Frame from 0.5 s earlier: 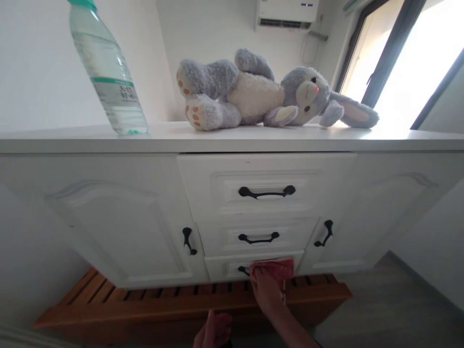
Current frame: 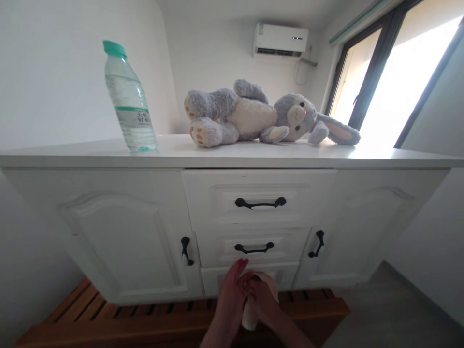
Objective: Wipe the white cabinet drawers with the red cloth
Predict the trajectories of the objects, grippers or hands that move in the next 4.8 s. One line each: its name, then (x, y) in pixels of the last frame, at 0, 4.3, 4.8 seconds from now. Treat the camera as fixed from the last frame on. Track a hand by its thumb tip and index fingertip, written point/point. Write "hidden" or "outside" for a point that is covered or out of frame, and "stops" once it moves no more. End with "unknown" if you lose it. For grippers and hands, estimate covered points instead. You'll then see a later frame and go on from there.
red and white cloth: (260, 290) (334, 333) outside
right hand: (245, 290)/(244, 295) outside outside

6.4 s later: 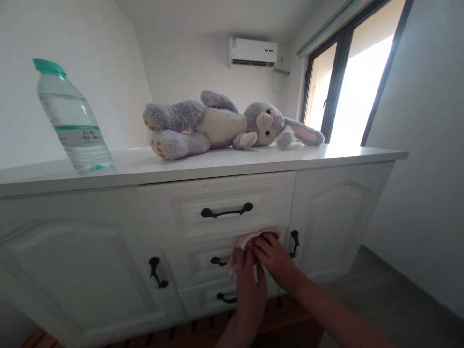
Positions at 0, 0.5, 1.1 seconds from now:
red and white cloth: (254, 246) (260, 264) (207, 262)
left hand: (254, 264)/(250, 247) (256, 295)/(251, 274) (192, 285)/(191, 267)
right hand: (253, 253)/(250, 247) (257, 278)/(248, 272) (197, 276)/(193, 263)

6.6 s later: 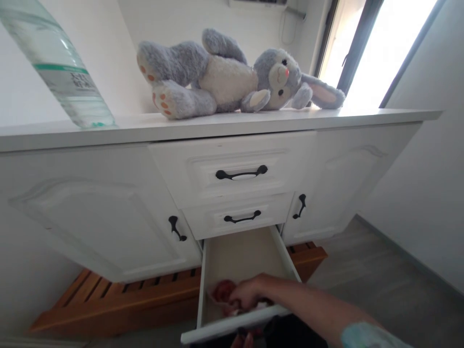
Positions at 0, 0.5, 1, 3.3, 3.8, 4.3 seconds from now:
red and white cloth: (226, 295) (281, 314) (286, 276) (217, 248) (269, 243) (222, 251)
white drawer with black handle: hidden (251, 316) (247, 310) (242, 243) stops
right hand: (243, 316)/(237, 314) (260, 301)/(265, 308) (300, 300)/(285, 292) (218, 260)/(213, 253) (272, 252)/(263, 246) (225, 262)/(217, 250)

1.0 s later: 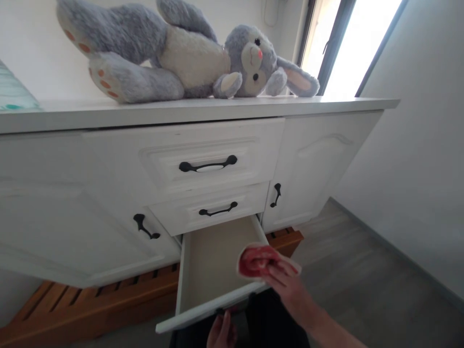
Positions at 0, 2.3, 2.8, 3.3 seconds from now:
red and white cloth: (261, 262) (195, 242) (249, 232) (202, 244)
white drawer with black handle: (223, 298) (221, 235) stops
left hand: (232, 309)/(232, 313) (196, 250)/(199, 246) (248, 237)/(251, 235) (200, 254)/(201, 252)
right hand: (272, 283)/(259, 277) (197, 254)/(191, 247) (252, 240)/(244, 235) (205, 255)/(196, 244)

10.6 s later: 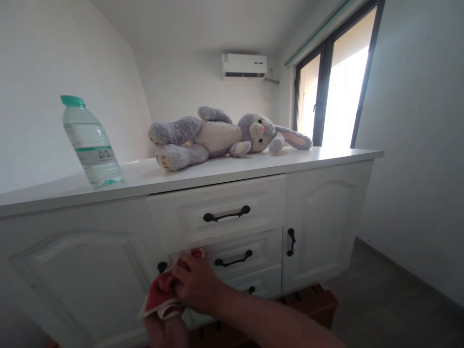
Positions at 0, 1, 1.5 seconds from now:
red and white cloth: (167, 288) (220, 288) (197, 274)
left hand: (179, 294)/(173, 280) (224, 314)/(227, 294) (201, 286)/(199, 265)
right hand: (174, 285)/(176, 281) (223, 289)/(216, 283) (198, 276)/(195, 266)

